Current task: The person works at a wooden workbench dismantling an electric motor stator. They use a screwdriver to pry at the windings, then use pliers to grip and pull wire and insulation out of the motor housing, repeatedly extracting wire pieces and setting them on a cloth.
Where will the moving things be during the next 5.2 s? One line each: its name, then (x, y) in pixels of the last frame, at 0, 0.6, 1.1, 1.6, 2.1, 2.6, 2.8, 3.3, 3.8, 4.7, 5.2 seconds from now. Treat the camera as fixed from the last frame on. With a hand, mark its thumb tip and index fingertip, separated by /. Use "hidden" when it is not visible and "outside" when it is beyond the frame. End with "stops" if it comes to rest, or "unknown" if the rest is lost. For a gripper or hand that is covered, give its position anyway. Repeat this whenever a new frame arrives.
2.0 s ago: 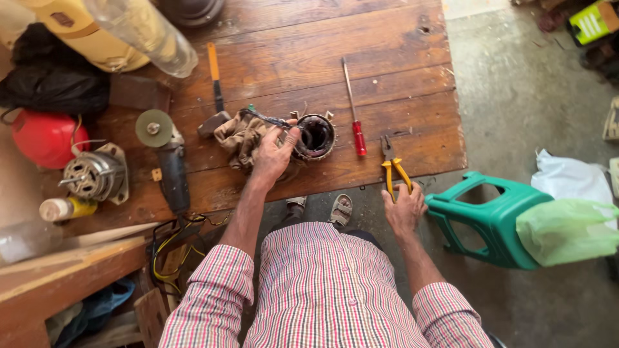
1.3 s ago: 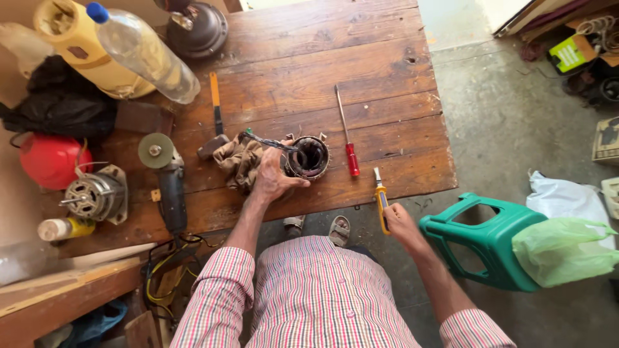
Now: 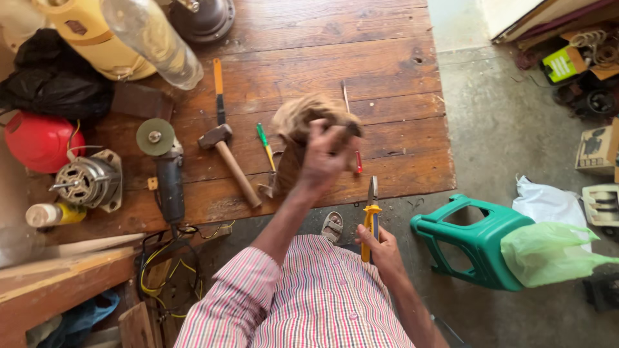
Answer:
yellow-handled pliers: (371, 212) (406, 242) (375, 211) (334, 186) (321, 187) (319, 185) (320, 185) (328, 183) (321, 178) (319, 188) (326, 184)
brown cloth rag: (308, 124) (377, 126) (292, 140) (306, 144) (263, 142) (262, 139) (260, 140) (286, 151) (253, 138) (256, 137) (256, 146)
dark bundle of winding wire: (283, 138) (283, 138) (283, 138) (283, 138) (283, 138) (295, 184) (299, 187) (309, 177) (293, 158) (300, 168) (305, 165)
left hand: (355, 140)/(353, 135) (367, 148)/(370, 140) (289, 114)/(291, 113) (320, 126)/(317, 114) (344, 151)/(334, 128) (325, 161)/(335, 130) (327, 164)/(333, 131) (331, 137)/(329, 123) (327, 118)/(320, 112) (324, 119)/(316, 116) (319, 121)/(314, 120)
right hand: (363, 229)/(358, 234) (394, 252)/(387, 253) (367, 231)/(363, 228) (344, 212)/(324, 200) (328, 212)/(311, 201) (325, 206)/(312, 197) (325, 209)/(313, 197) (337, 193)/(317, 190) (318, 189)/(317, 195) (311, 202)/(308, 194) (322, 193)/(320, 201)

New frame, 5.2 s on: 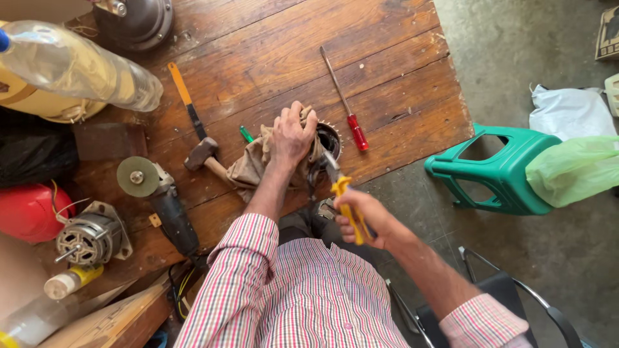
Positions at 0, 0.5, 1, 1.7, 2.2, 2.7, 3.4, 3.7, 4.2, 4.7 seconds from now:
yellow-handled pliers: (341, 188) (338, 182) (349, 173) (336, 181) (346, 176) (337, 175) (330, 179) (328, 180) (328, 196) (318, 199)
brown cloth rag: (253, 162) (255, 162) (254, 161) (254, 159) (255, 160) (253, 159) (253, 159) (254, 158) (286, 152) (242, 143)
left hand: (314, 114)/(308, 113) (314, 110)/(306, 110) (313, 109)/(305, 112) (313, 108)/(305, 109) (315, 109)/(307, 110) (314, 108)/(305, 110) (314, 108)/(304, 109) (315, 107)/(303, 109) (276, 112)/(272, 109) (315, 173)/(304, 150)
right hand: (339, 199)/(339, 208) (330, 198)/(335, 192) (352, 183)/(329, 197) (330, 205)/(330, 211) (351, 195)/(329, 207) (336, 195)/(340, 196) (329, 196)/(331, 204) (324, 193)/(328, 205) (323, 202)/(322, 200) (330, 195)/(324, 208)

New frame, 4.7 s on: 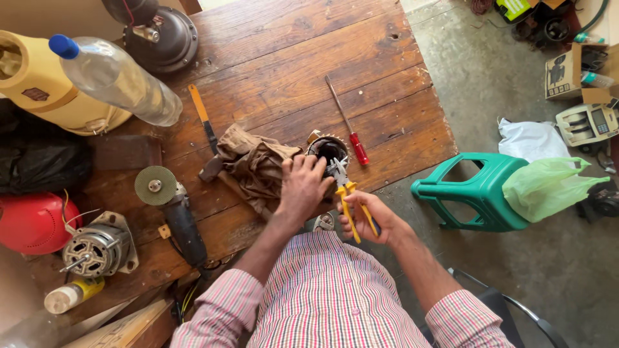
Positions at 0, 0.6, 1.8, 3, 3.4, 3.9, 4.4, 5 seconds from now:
yellow-handled pliers: (346, 191) (332, 197) (449, 134) stops
round motor stator: (329, 155) (327, 156) (359, 155) stops
dark bundle of winding wire: (322, 179) (320, 177) (377, 185) (369, 161) (371, 153) (367, 146) (413, 146) (420, 142)
left hand: (332, 178)/(323, 158) (320, 181)/(317, 171) (378, 172)/(370, 167) (328, 157)/(346, 148) (336, 132)/(352, 130) (338, 154)/(380, 128) (379, 149)/(389, 181) (412, 145)/(422, 153)
right hand: (346, 198)/(341, 209) (329, 211)/(326, 216) (417, 170)/(414, 145) (439, 145)/(426, 140) (443, 149)/(429, 157) (460, 131)/(446, 132) (442, 142)/(435, 134) (466, 130)/(444, 136)

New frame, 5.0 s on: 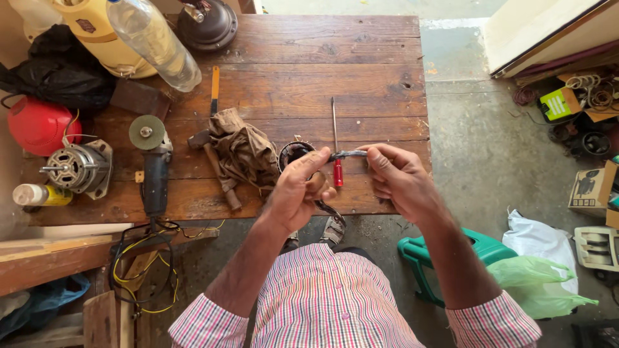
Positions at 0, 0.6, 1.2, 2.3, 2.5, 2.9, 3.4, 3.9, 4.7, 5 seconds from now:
brown cloth rag: (243, 150) (243, 150) (243, 150) (243, 150) (243, 150) (243, 150) (243, 150) (243, 150) (231, 143) (248, 176)
dark bundle of winding wire: (339, 156) (334, 164) (351, 149) (332, 139) (332, 141) (332, 155) (370, 162) (414, 169) (407, 170) (407, 170)
left hand: (318, 149)/(328, 161) (320, 142)/(325, 136) (371, 137)/(372, 133) (346, 131)/(349, 123) (348, 128)/(354, 127) (340, 131)/(345, 129) (302, 144)/(301, 142) (254, 171)/(237, 163) (211, 158)/(223, 147) (263, 199)/(273, 196)
right hand: (373, 155)/(357, 156) (336, 205)/(344, 160) (354, 182)/(362, 165) (349, 164)/(353, 150) (347, 165)/(352, 147) (332, 171)/(337, 161) (376, 169)/(376, 170) (430, 171)/(443, 165) (402, 223)/(412, 217) (315, 196)/(305, 191)

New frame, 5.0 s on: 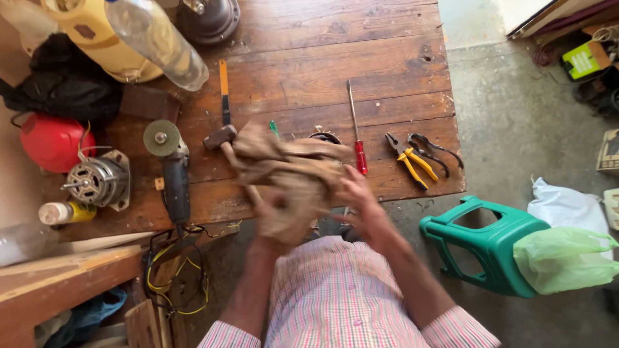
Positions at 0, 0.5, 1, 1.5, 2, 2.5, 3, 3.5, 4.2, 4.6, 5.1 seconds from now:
brown cloth rag: (290, 179) (344, 181) (212, 206) (273, 145) (302, 141) (304, 118) (290, 120) (291, 119) (294, 116) (297, 113) (281, 124)
round motor stator: (324, 140) (324, 140) (324, 140) (324, 140) (338, 144) (336, 148) (334, 147) (333, 148) (335, 148) (334, 150) (327, 147)
left hand: (296, 196)/(306, 191) (325, 223)/(304, 187) (210, 202)/(204, 178) (309, 169)/(283, 151) (362, 150)/(313, 133) (348, 172)/(323, 122) (345, 155)/(311, 119) (341, 152)/(313, 123) (338, 147)/(312, 117) (334, 138)/(310, 117) (259, 139)/(269, 141)
right hand: (352, 189)/(338, 183) (336, 200)/(336, 182) (325, 240)/(320, 222) (393, 205)/(390, 194) (423, 172)/(426, 158) (372, 160)/(383, 153) (357, 155)/(367, 147) (355, 163)/(361, 150) (359, 162)/(360, 151) (410, 156)/(419, 146) (414, 174)/(421, 163)

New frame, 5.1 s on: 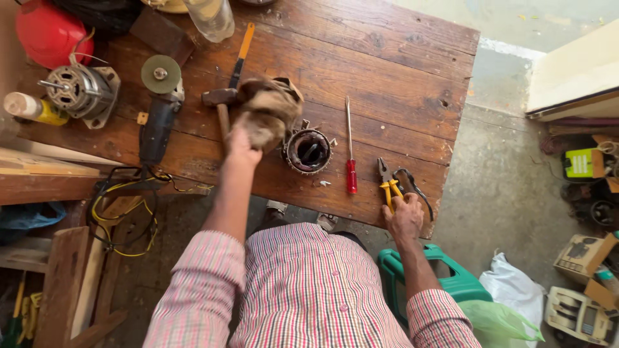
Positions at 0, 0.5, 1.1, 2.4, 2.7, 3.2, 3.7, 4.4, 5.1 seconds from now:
yellow-handled pliers: (389, 185) (389, 179) (349, 170) (340, 162) (340, 174) (338, 172) (325, 190) (329, 195) (338, 172)
brown cloth rag: (269, 110) (267, 131) (264, 133) (256, 149) (254, 144) (277, 112) (290, 97) (287, 99) (288, 111)
left hand: (247, 116)/(257, 122) (296, 165)/(275, 149) (313, 180)/(301, 177) (326, 171)/(318, 165) (297, 163)/(283, 157) (295, 113)/(279, 106) (311, 108)/(306, 112) (306, 109)/(303, 116) (318, 157)/(310, 152)
right hand: (382, 206)/(392, 199) (383, 191)/(390, 195) (349, 183)/(346, 183) (333, 170)/(340, 180) (331, 190)/(340, 184) (337, 189)/(343, 196) (329, 198)/(339, 192) (325, 198)/(343, 166) (342, 184)/(332, 189)

